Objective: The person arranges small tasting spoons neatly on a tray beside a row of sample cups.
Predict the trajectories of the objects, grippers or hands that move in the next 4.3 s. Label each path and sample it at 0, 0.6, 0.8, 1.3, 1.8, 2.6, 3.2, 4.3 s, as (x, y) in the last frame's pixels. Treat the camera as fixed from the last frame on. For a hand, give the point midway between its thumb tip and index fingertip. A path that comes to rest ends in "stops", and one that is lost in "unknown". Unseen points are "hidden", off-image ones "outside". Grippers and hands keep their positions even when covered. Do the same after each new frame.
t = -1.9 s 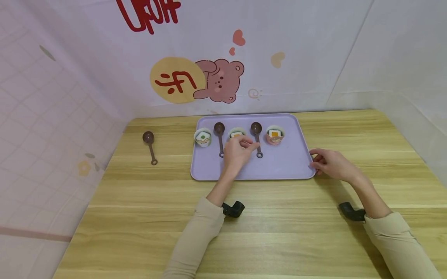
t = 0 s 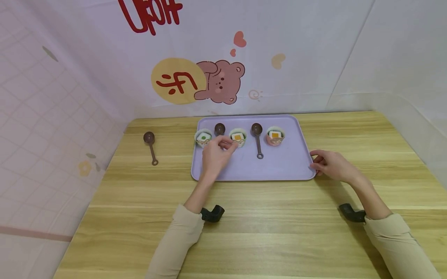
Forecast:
left hand: (235, 143) (224, 138) (218, 136) (206, 132) (192, 129) (171, 129) (157, 132) (147, 146)

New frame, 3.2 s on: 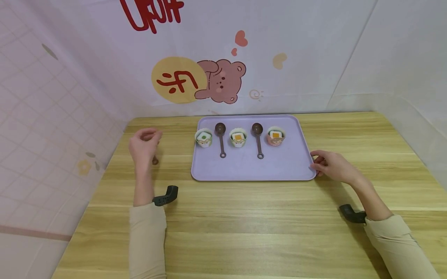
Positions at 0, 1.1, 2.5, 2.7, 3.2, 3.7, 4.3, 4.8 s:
brown tasting spoon: (151, 147) (151, 147) (152, 146) (152, 146) (151, 146) (150, 140) (151, 135) (156, 130)
left hand: (158, 131) (147, 145) (152, 153) (152, 153) (152, 151) (151, 147) (153, 142) (159, 138)

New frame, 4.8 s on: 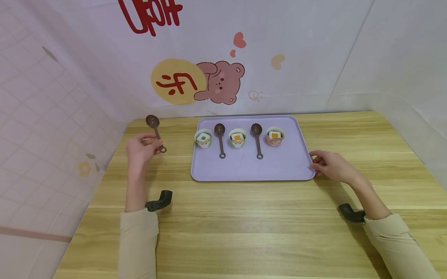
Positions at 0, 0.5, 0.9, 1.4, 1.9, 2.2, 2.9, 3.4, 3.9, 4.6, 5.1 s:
brown tasting spoon: (156, 132) (165, 128) (172, 127) (183, 126) (193, 123) (197, 122) (211, 121) (223, 120) (231, 119) (243, 120) (252, 122)
left hand: (159, 139) (167, 136) (174, 135) (184, 134) (194, 131) (199, 130) (213, 129) (225, 129) (233, 128) (245, 128) (255, 130)

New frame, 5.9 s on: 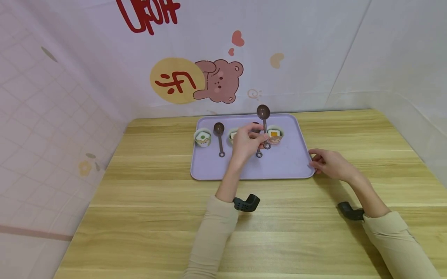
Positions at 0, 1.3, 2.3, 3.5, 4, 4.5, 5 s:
brown tasting spoon: (265, 125) (282, 130) (291, 136) (295, 139) stops
left hand: (268, 132) (285, 137) (294, 141) stops

